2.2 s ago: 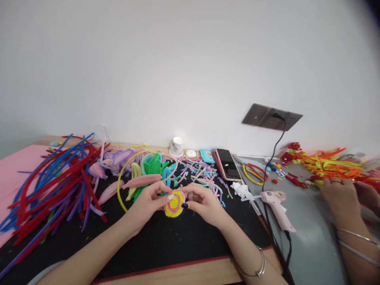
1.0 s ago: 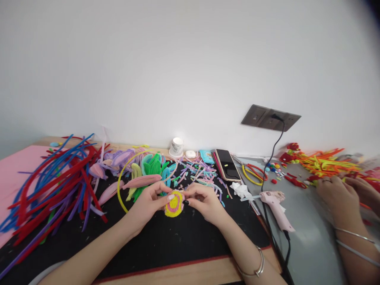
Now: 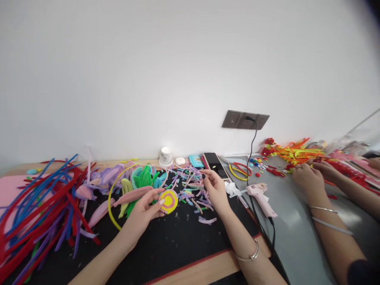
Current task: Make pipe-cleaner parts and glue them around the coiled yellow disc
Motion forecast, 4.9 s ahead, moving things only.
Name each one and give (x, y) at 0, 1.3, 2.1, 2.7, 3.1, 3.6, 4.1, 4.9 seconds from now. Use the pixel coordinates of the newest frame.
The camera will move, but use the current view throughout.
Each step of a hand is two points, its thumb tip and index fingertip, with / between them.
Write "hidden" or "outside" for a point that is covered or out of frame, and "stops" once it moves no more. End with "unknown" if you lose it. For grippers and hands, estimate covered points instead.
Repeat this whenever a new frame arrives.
pink hot glue gun: (261, 197) (262, 191) (204, 205) (205, 207) (204, 210) (201, 217) (198, 218) (204, 212)
right hand: (204, 178)/(200, 173) (252, 199)/(250, 192) (199, 214)/(203, 218) (200, 216)/(204, 218) (200, 219)/(199, 217) (197, 227)/(197, 225) (194, 231)/(194, 231) (198, 222)/(196, 220)

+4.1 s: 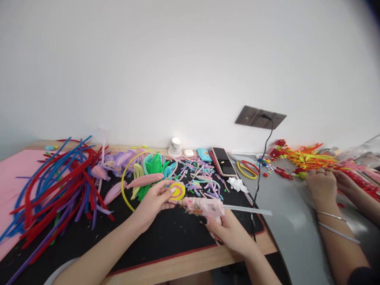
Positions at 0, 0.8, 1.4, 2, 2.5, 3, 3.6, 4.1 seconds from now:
pink hot glue gun: (209, 209) (215, 204) (217, 201) (216, 203) (214, 207) (209, 210) (216, 206) (219, 202)
right hand: (205, 221)/(204, 220) (209, 212)/(205, 210) (212, 209)/(211, 209) (211, 211)/(209, 209) (210, 216)/(207, 213) (205, 222)/(201, 218) (210, 215)/(207, 212) (213, 210)/(210, 207)

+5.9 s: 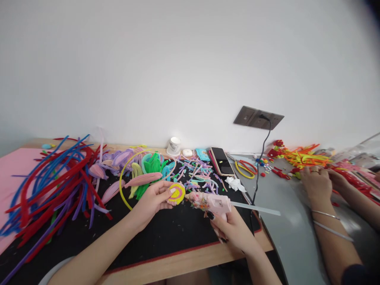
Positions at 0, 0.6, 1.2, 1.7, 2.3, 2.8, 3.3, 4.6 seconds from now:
yellow and pink coiled pipe-cleaner disc: (176, 194) (176, 190) (176, 190) (176, 191) (177, 193) (178, 196) (179, 199) (172, 185)
pink hot glue gun: (216, 205) (211, 210) (211, 209) (214, 207) (216, 203) (222, 197) hidden (268, 198)
left hand: (178, 190)/(178, 187) (177, 187)/(175, 187) (177, 186)/(174, 186) (177, 187)/(175, 187) (177, 188)/(178, 187) (179, 192)/(179, 188) (180, 194)/(181, 185) (171, 185)/(168, 179)
right hand: (210, 213)/(209, 213) (206, 220)/(206, 224) (206, 220)/(205, 221) (208, 216)/(206, 218) (209, 212)/(208, 213) (215, 204)/(212, 204) unknown

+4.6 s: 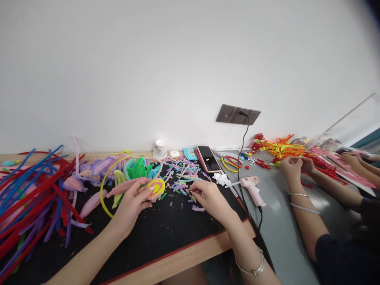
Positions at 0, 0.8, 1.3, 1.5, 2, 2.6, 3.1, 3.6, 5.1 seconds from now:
yellow and pink coiled pipe-cleaner disc: (156, 188) (160, 188) (164, 194) (163, 192) (166, 196) (168, 199) (166, 202) (164, 199) (162, 196)
short pastel blue pipe-cleaner piece: hidden (183, 175) (177, 181) (179, 178) (171, 184) (171, 186) stops
left hand: (155, 188)/(152, 183) (160, 189)/(151, 185) (162, 192)/(158, 186) (161, 191)/(159, 184) (162, 200)/(161, 186) (164, 201)/(165, 187) (163, 200)/(165, 192) (162, 194)/(163, 189) (161, 193)/(160, 187)
right hand: (194, 193)/(190, 194) (186, 174)/(183, 176) (179, 179)/(179, 179) (181, 176)/(181, 177) (178, 182)/(176, 181) (177, 184)/(174, 185) (175, 186)/(173, 187) (177, 184)/(177, 185) (176, 189)/(174, 189)

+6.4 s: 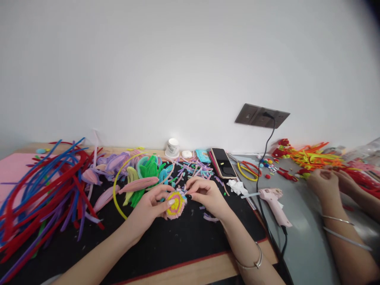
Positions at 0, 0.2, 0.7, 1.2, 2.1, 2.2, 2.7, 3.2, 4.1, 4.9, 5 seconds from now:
right hand: (188, 196)/(189, 197) (187, 196)/(188, 198) (189, 200)/(189, 200) (188, 200)/(190, 202) (188, 199)/(185, 194) (188, 199)/(185, 194) (189, 198)/(184, 193) (188, 197)/(184, 192) (187, 198)/(180, 192) stops

